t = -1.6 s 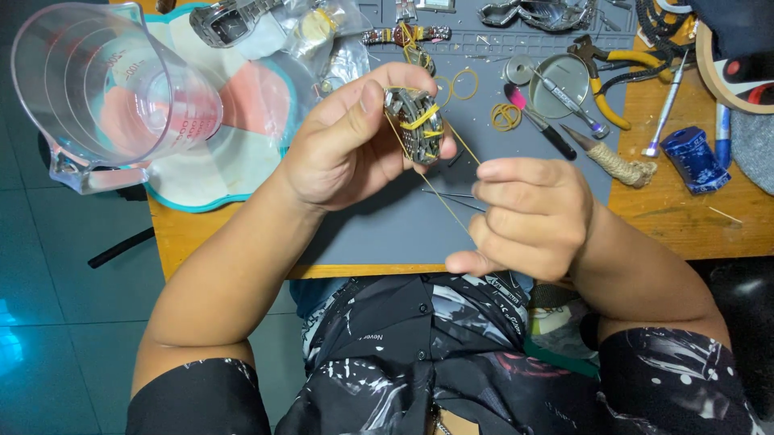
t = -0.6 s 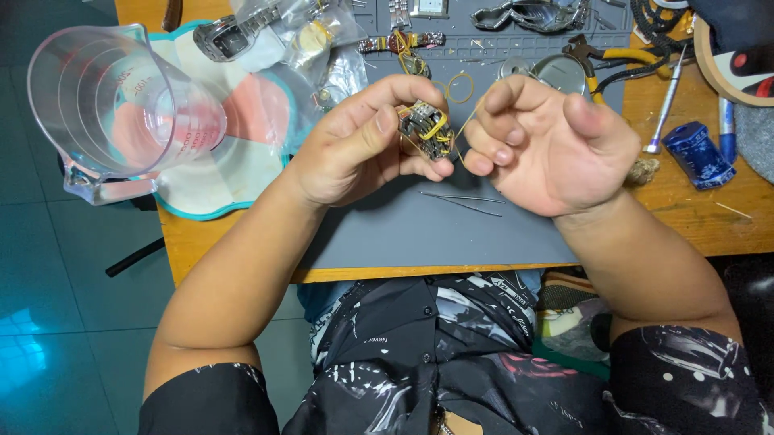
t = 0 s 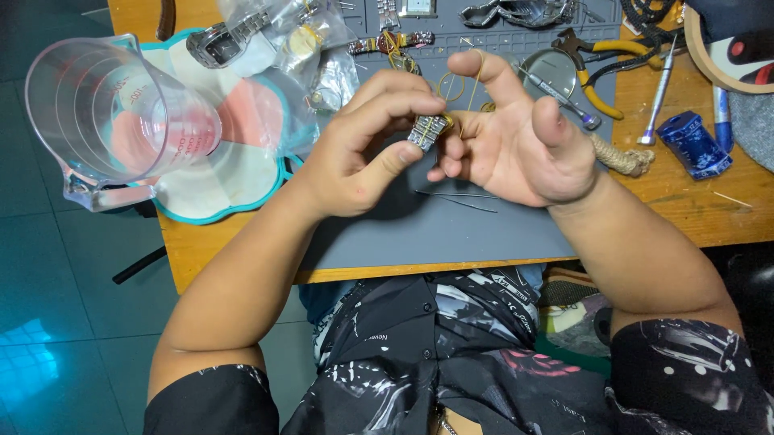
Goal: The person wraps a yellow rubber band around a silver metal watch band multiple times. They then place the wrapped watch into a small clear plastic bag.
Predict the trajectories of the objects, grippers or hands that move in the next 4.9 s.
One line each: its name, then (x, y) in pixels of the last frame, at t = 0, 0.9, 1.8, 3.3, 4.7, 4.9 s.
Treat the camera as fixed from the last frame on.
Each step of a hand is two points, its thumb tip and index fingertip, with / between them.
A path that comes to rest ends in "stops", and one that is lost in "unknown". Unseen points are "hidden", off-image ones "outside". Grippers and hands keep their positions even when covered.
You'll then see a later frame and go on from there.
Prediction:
silver metal watch: (429, 130) (444, 141) (437, 140) (434, 117) (428, 119) (422, 120)
yellow rubber band: (450, 111) (450, 129) (437, 136) (434, 117) (426, 126) (423, 127)
left hand: (415, 149)/(442, 106) (433, 164)/(444, 124) (431, 141)/(436, 108) (421, 135)/(420, 109) (421, 129)/(435, 88) (413, 126)/(429, 82)
right hand: (552, 107)/(454, 65) (472, 112)/(446, 91) (442, 142)/(420, 121) (439, 162)/(416, 147) (438, 178)/(413, 161) (433, 183)/(414, 166)

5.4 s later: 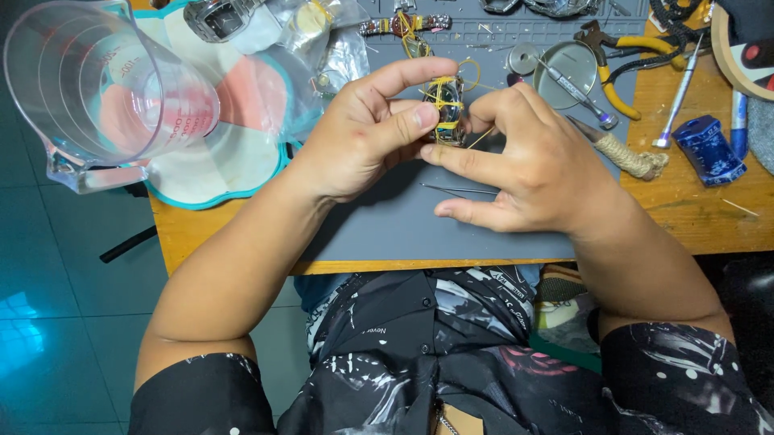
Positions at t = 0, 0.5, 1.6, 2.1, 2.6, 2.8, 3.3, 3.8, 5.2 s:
silver metal watch: (446, 111) (441, 111) (434, 147) (438, 128) (438, 110) (441, 109) (448, 108) (461, 133) (450, 100)
yellow rubber band: (449, 118) (441, 121) (452, 168) (464, 128) (473, 101) (474, 98) (483, 98) (479, 109) (456, 97)
left hand: (432, 115)/(451, 68) (425, 105)/(449, 64) (415, 132)/(458, 106) (417, 123)/(450, 88) (420, 109)/(444, 64) (423, 109)/(445, 67) (432, 110)/(448, 66) (452, 141)/(476, 110) (445, 112)/(441, 96)
right hand: (436, 208)/(427, 150) (434, 208)/(426, 151) (492, 155)/(493, 163) (575, 109)/(475, 113) (611, 99)/(473, 82) (610, 97)/(472, 78) (613, 102)/(479, 73) (603, 105)/(475, 80) (511, 136)/(456, 71)

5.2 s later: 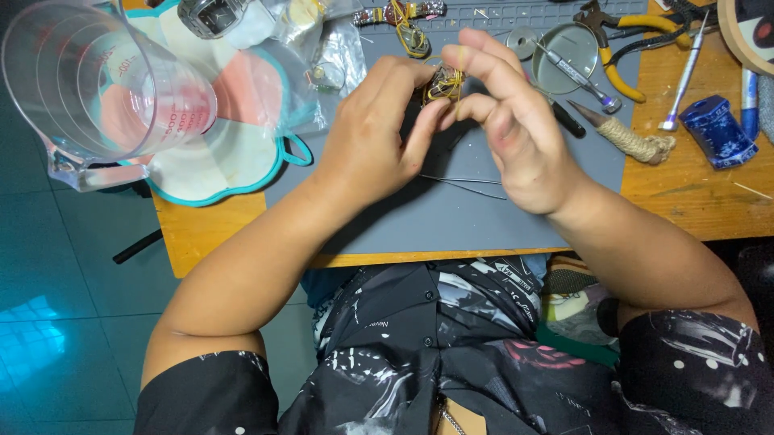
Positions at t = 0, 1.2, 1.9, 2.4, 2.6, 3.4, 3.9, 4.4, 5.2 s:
silver metal watch: (444, 86) (447, 93) (433, 75) (419, 56) (445, 90) (449, 92) (495, 49) (492, 49) outside
yellow rubber band: (450, 82) (451, 90) (432, 75) (418, 54) (444, 90) (449, 89) (499, 39) (493, 41) outside
small clear plastic bag: hidden hidden hidden hidden hidden hidden hidden outside (367, 67)
left hand: (439, 98)/(435, 82) (448, 106)/(428, 101) (437, 88)/(414, 84) (417, 75)/(402, 64) (433, 109)/(420, 91) (431, 118)/(458, 89) (399, 67)/(413, 30) outside (363, 18)/(369, 23)
right hand: (505, 118)/(450, 56) (505, 114)/(484, 46) (485, 176)/(510, 50) (499, 119)/(508, 36) (447, 132)/(483, 28) (429, 131)/(446, 46) (458, 80)/outside (461, 75)/outside outside

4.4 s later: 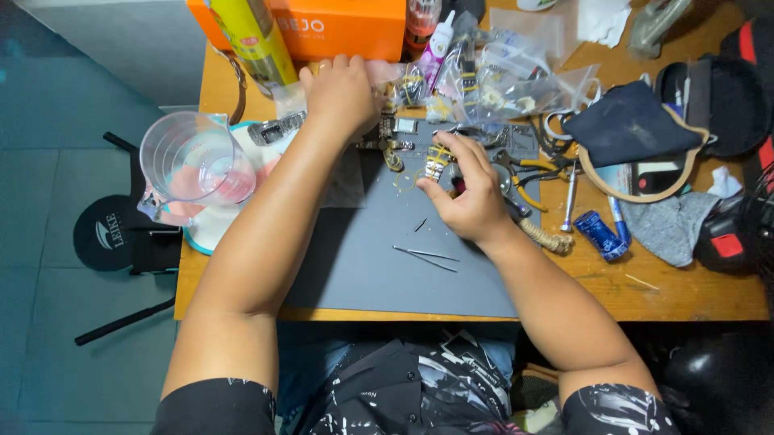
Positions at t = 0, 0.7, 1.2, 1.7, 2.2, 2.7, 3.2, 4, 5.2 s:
silver metal watch: (438, 162) (561, 118) (528, 143) (497, 167) (468, 188) (443, 247) (457, 234) (450, 194) (426, 191)
yellow rubber band: (438, 158) (561, 117) hidden hidden hidden hidden (456, 231) (451, 193) (429, 186)
small clear plastic bag: (373, 79) (366, 174) (390, 209) (390, 213) (378, 196) (375, 208) (380, 216) (397, 199) (394, 197)
left hand: (381, 89)/(357, 67) (365, 148)/(368, 151) (392, 184)/(390, 188) (392, 185)/(391, 183) (386, 147)/(391, 145) (385, 156)/(385, 158) (380, 159)/(382, 148) (390, 197)/(390, 194) (421, 221)/(395, 171)
right hand: (423, 176)/(440, 134) (589, 73)/(562, 95) unknown

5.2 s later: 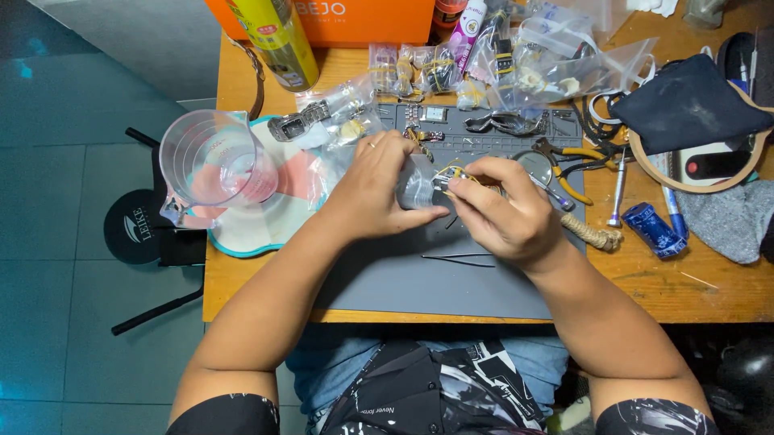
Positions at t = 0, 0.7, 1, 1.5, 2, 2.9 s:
silver metal watch: (451, 180) (483, 165) (472, 178) (455, 191) (445, 192) (438, 191)
yellow rubber band: (455, 175) (484, 165) (472, 183) (458, 190) (449, 190) (439, 192)
small clear plastic bag: (415, 185) (420, 178) (415, 185) (422, 191) (423, 196) (429, 192)
left hand: (444, 213)/(418, 156) (423, 193)/(437, 139) (418, 188)/(437, 149) (424, 191)/(439, 164) (431, 205)/(440, 154) (428, 198)/(438, 160)
right hand: (455, 186)/(453, 184) (481, 173)/(473, 150) (469, 183)/(478, 161) (456, 207)/(454, 205) (452, 208)/(442, 204) (440, 202)/(436, 186)

